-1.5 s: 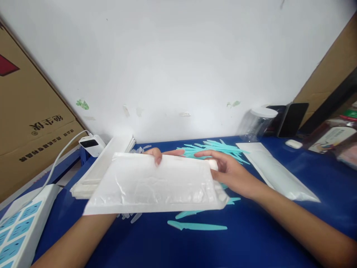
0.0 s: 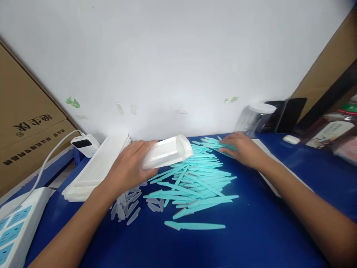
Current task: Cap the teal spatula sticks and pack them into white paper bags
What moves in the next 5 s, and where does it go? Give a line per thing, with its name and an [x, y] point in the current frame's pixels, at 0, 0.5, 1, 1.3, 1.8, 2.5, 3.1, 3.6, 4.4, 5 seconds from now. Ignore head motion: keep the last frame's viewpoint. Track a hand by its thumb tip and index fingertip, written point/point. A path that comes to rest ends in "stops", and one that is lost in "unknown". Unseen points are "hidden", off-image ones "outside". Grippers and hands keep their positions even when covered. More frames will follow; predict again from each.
white padded paper bag: [162, 154] [162, 156] [164, 158] [167, 161] [171, 167] [102, 137] [140, 135] [153, 149] [160, 145] [161, 146]
bunch of teal spatula sticks: [222, 147] [225, 146] [231, 148] [210, 159] [206, 164] hidden hidden hidden hidden hidden
left hand: [156, 166]/[160, 143] [157, 167]/[161, 145] [159, 170]/[163, 148] [162, 173]/[169, 151] [170, 176]/[175, 153] [126, 140]/[107, 126] [146, 149]/[132, 134] [147, 164]/[127, 144] [156, 160]/[147, 137] [156, 163]/[147, 139]
right hand: [220, 148]/[219, 144] [226, 142]/[224, 145] [228, 150]/[232, 153] [209, 163]/[207, 168] [202, 169]/[198, 157] [211, 151]/[208, 153] [167, 156]/[165, 152] unknown

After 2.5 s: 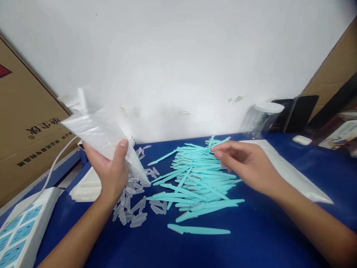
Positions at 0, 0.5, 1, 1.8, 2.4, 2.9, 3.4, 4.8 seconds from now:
white padded paper bag: [106, 139] [141, 137] [152, 152] [162, 146] [163, 148] [172, 154] [172, 159] [168, 147]
bunch of teal spatula sticks: hidden hidden hidden [230, 147] [232, 152] [245, 133] [197, 148] hidden
left hand: [128, 142]/[109, 129] [149, 151]/[134, 136] [149, 166]/[129, 147] [158, 162]/[149, 139] [159, 165]/[149, 141] [164, 168]/[158, 147] [168, 172]/[163, 150] [165, 163]/[156, 144]
right hand: [214, 153]/[211, 155] [169, 157]/[168, 154] unknown

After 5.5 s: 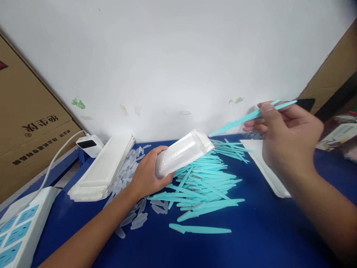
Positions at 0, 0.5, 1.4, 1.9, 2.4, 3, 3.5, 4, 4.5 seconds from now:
white padded paper bag: [180, 155] [181, 159] [178, 152] [184, 143] [176, 155] [169, 138] [172, 142] [175, 147] [175, 146]
bunch of teal spatula sticks: [251, 117] [210, 144] hidden hidden hidden hidden hidden hidden hidden
bunch of teal spatula sticks: hidden hidden hidden hidden hidden [231, 147] [231, 148] [234, 137] [237, 131]
left hand: [172, 172]/[167, 149] [173, 174]/[171, 152] [175, 170]/[162, 144] [170, 167]/[148, 140] [163, 161]/[150, 142] [162, 160]/[154, 144] [160, 161]/[155, 146] stops
right hand: [256, 107]/[256, 113] [201, 146]/[204, 145] [186, 164]/[183, 165] [193, 163]/[187, 170] [211, 148]/[207, 150] [231, 150]/[230, 147] [230, 148]/[230, 148] [235, 139]/[237, 143] [243, 136]/[239, 138]

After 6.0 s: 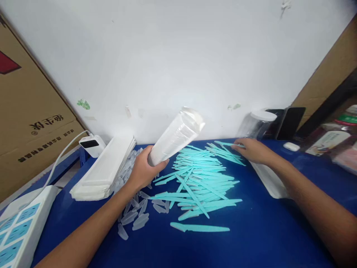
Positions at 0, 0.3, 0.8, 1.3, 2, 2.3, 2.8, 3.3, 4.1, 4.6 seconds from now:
white padded paper bag: [173, 138] [182, 147] [178, 146] [180, 151] [183, 153] [184, 157] [185, 154] [166, 131] [175, 139] [180, 148]
bunch of teal spatula sticks: hidden [231, 150] [235, 137] [225, 142] [232, 145] [224, 155] hidden hidden hidden hidden
bunch of teal spatula sticks: hidden hidden hidden hidden hidden hidden hidden [226, 152] [228, 155] [240, 130]
left hand: [167, 159]/[160, 152] [166, 163]/[161, 152] [164, 162]/[160, 151] [165, 165]/[161, 153] [166, 167]/[163, 155] [170, 170]/[167, 158] [170, 168]/[166, 157] [162, 152]/[157, 150] [168, 159]/[160, 151] [162, 164]/[160, 151]

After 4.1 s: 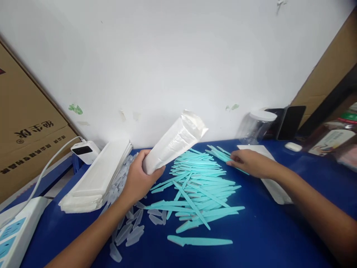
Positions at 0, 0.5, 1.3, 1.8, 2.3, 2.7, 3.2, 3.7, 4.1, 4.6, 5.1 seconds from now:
white padded paper bag: [172, 144] [178, 153] [182, 161] [186, 159] [139, 137] [181, 146] [178, 146] [175, 152] [181, 159] [189, 166] [178, 148]
bunch of teal spatula sticks: [228, 159] [239, 133] [219, 157] [221, 157] hidden hidden hidden hidden hidden hidden hidden
bunch of teal spatula sticks: hidden hidden hidden hidden [223, 153] [224, 156] [226, 155] [229, 136] [222, 154] [218, 157] hidden
left hand: [164, 165]/[156, 156] [158, 170]/[156, 156] [164, 176]/[162, 161] [168, 176]/[164, 161] [154, 157]/[150, 157] [169, 169]/[162, 158] [169, 167]/[162, 159] [161, 169]/[155, 157] [164, 173]/[160, 159] [167, 178]/[166, 164] [168, 168]/[162, 160]
right hand: [227, 162]/[235, 166] [239, 137]/[239, 145] [217, 156]/[212, 158] [223, 153]/[218, 146] [223, 159]/[227, 157] [223, 161]/[230, 162] [230, 157]/[235, 160] [233, 142]/[236, 148] [221, 153]/[224, 161] [222, 157]/[213, 155] [237, 145]/[229, 138]

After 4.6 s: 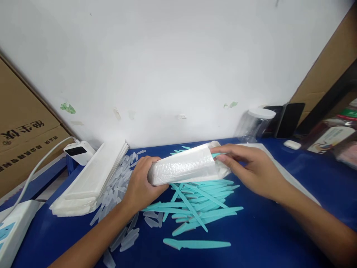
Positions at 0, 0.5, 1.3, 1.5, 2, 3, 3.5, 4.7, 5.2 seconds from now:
white padded paper bag: [185, 165] [174, 148] [175, 152] [173, 153] [174, 156] [179, 165] [129, 143] [198, 186] [191, 202]
pair of teal spatula sticks: [227, 158] [227, 158] [224, 157] [222, 154] [217, 146] hidden hidden hidden hidden
left hand: [163, 178]/[162, 164] [164, 168]/[157, 160] [161, 169]/[155, 157] [160, 168]/[155, 157] [157, 171]/[154, 158] [163, 178]/[159, 163] [148, 156]/[146, 154] [202, 213]/[207, 195] [179, 182]/[185, 173]
right hand: [219, 156]/[210, 154] [234, 144]/[226, 136] [227, 158]/[231, 163] [228, 156]/[230, 161] [227, 145]/[227, 152] [215, 162]/[202, 157] [221, 154]/[213, 152] [212, 164]/[198, 159] [200, 194]/[185, 178]

